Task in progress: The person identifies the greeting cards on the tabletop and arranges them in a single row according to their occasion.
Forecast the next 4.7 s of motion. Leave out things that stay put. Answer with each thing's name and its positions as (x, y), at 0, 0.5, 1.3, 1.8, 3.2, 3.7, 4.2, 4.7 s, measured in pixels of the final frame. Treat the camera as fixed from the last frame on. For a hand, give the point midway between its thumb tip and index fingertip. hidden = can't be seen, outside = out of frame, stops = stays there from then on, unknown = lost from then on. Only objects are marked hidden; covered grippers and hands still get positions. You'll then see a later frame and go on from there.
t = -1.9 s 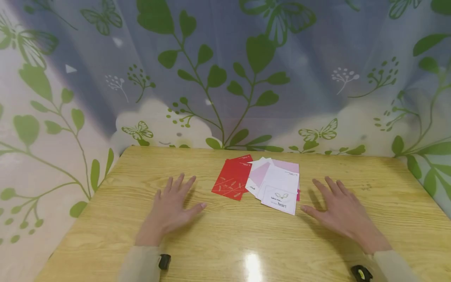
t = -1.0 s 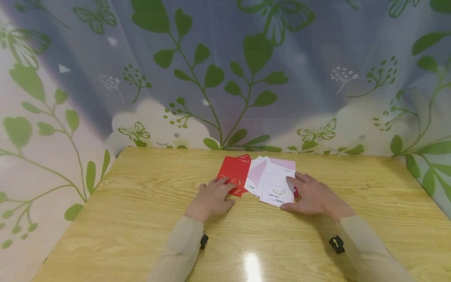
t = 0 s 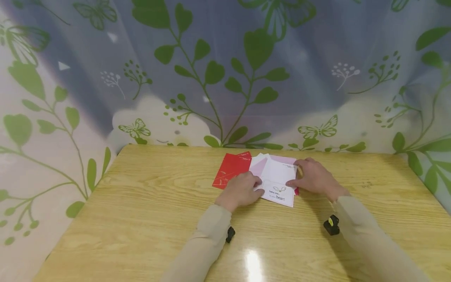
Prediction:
white greeting card with gold wings: (279, 183) (279, 185) (266, 187) (244, 195) (146, 209) (111, 213) (104, 212) (102, 215)
left hand: (260, 185) (260, 183) (252, 173) (229, 186) (141, 203) (109, 205) (102, 209) (103, 210)
right hand: (287, 172) (291, 167) (283, 167) (263, 176) (172, 188) (141, 192) (138, 192) (143, 190)

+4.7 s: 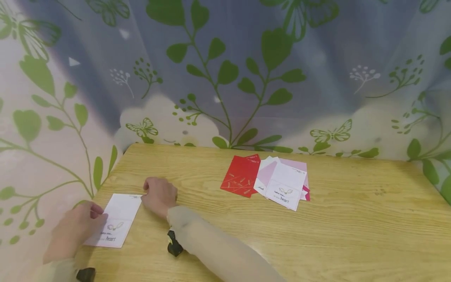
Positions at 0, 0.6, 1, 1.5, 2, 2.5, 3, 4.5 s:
white greeting card with gold wings: (114, 219) (116, 217) (124, 223) stops
white greeting card with gold wings: (286, 186) (286, 186) (286, 186) (286, 186) (286, 186) (286, 186) hidden (297, 186)
left hand: (110, 210) (109, 209) (119, 196) (143, 184) (160, 185) (180, 182) (206, 182) (269, 181)
right hand: (150, 190) (152, 193) (160, 199) (183, 183) (212, 176) (236, 172) (258, 169) (296, 174)

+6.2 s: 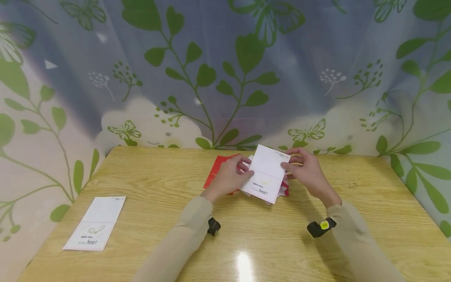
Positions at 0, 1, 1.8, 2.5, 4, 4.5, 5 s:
white greeting card with gold wings: (266, 174) (237, 194) (204, 208) (173, 217) (132, 219) stops
left hand: (251, 167) (229, 171) (199, 182) (171, 190) (136, 196) stops
right hand: (280, 159) (253, 174) (222, 186) (193, 194) (158, 196) stops

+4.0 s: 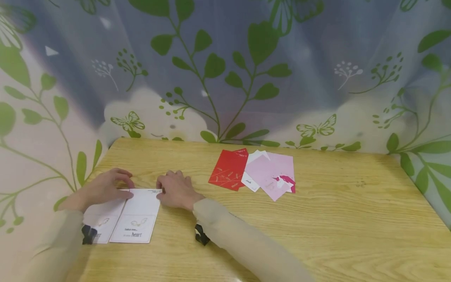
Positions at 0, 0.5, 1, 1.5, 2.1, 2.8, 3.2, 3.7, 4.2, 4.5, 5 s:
white greeting card with gold wings: (138, 215) (137, 216) (138, 216) (138, 216) (138, 217) (133, 207) stops
left hand: (140, 190) (139, 190) (139, 191) (139, 191) (139, 192) (159, 175) (180, 172) (205, 165) (221, 160) (224, 159) (224, 158)
right hand: (162, 191) (162, 191) (162, 192) (163, 192) (169, 187) (199, 173) (219, 164) (238, 158) stops

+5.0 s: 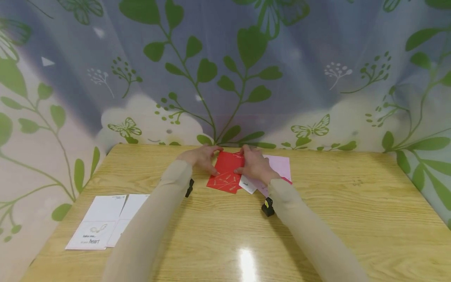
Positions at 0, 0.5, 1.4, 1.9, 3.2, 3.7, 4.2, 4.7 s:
red greeting card with gold pattern: (226, 172) (226, 172) (219, 173) (214, 179) (193, 212) (184, 218) (177, 220) (175, 221)
left hand: (221, 160) (218, 160) (208, 153) (204, 159) (184, 186) (179, 191) (173, 193) (173, 195)
right hand: (237, 161) (236, 157) (232, 150) (228, 156) (207, 186) (199, 192) (194, 195) (193, 197)

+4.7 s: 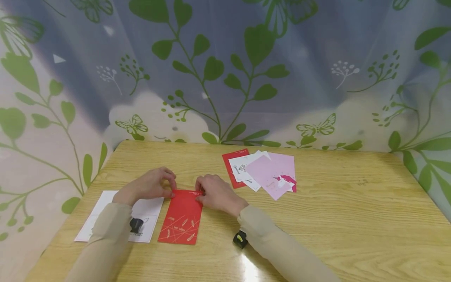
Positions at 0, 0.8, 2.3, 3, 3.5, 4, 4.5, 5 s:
red greeting card with gold pattern: (231, 164) (231, 164) (231, 164) (231, 164) (231, 164) (231, 164) (235, 166) (243, 169)
pile of pink and white greeting cards: (269, 173) (269, 173) (269, 173) (269, 173) (269, 173) (269, 173) (277, 169) (292, 170)
left hand: (178, 191) (177, 192) (141, 187) (135, 195) (152, 184) (184, 176) (224, 163) (231, 163)
right hand: (198, 193) (198, 194) (198, 194) (198, 194) (199, 191) (229, 176) (262, 177) (279, 175)

